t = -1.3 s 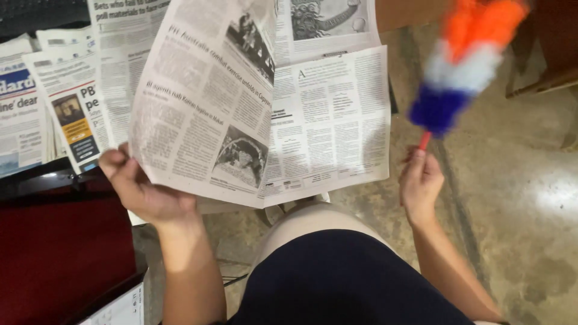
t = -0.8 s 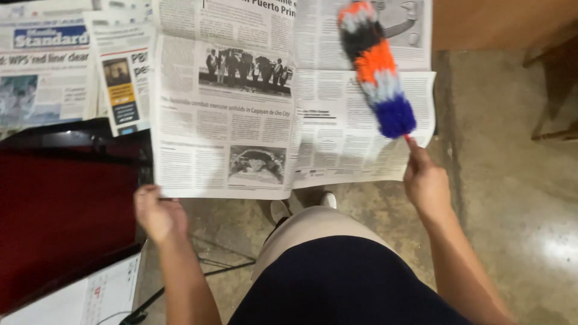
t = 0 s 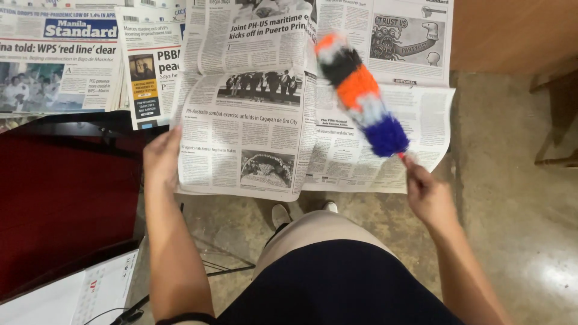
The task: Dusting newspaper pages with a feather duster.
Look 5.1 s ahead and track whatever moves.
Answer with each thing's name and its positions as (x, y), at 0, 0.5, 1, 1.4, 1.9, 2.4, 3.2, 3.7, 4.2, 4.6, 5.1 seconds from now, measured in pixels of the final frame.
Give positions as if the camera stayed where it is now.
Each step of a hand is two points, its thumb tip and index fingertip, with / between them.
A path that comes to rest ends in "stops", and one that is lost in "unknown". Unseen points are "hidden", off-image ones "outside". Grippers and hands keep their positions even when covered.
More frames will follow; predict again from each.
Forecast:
multicolored feather duster: (366, 102) (366, 102) (304, 68) (226, 85) (259, 116) (469, 74) (396, 64) (494, 113) (497, 110) (520, 101) (489, 92)
open black-and-white newspaper: (312, 86) (307, 84) (306, 83) (305, 82) (303, 83) (304, 80) (308, 51) (303, 58) (322, 57) (313, 59) (309, 58)
left hand: (182, 129)/(179, 132) (174, 127)/(171, 132) (171, 125)/(170, 130) (176, 128)/(173, 132) (171, 127)/(169, 131) (172, 124)/(163, 128) (182, 114)/(169, 105) (177, 112)/(158, 108) (277, 71)/(251, 53) (443, 159)/(427, 159) (432, 152)/(421, 153)
right hand: (409, 175)/(403, 169) (403, 179)/(399, 171) (379, 133)/(375, 128) (318, 116)/(308, 107) (337, 163)/(335, 158) (438, 150)/(446, 155) (413, 170)/(404, 172) (461, 176)/(451, 183) (446, 177)/(447, 179) (443, 174)/(446, 176) (440, 166)/(434, 168)

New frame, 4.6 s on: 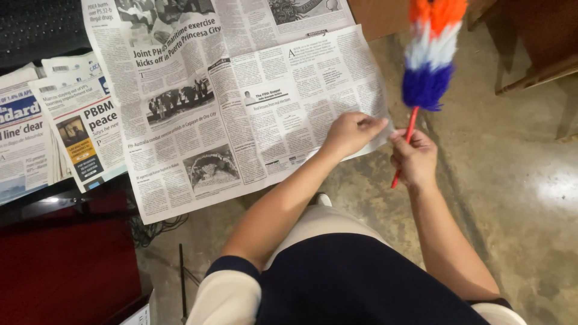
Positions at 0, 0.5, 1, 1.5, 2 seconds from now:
multicolored feather duster: (432, 43) (401, 45) (404, 45) (413, 44) (441, 42)
left hand: (384, 121)/(374, 125) (375, 117)/(369, 120) (373, 121)/(370, 123) (373, 123)/(370, 124) (346, 92)/(352, 88)
right hand: (392, 133)/(395, 134) (385, 127)/(382, 131) (388, 127)/(384, 131) (387, 126)/(390, 131) (417, 137)/(423, 118)

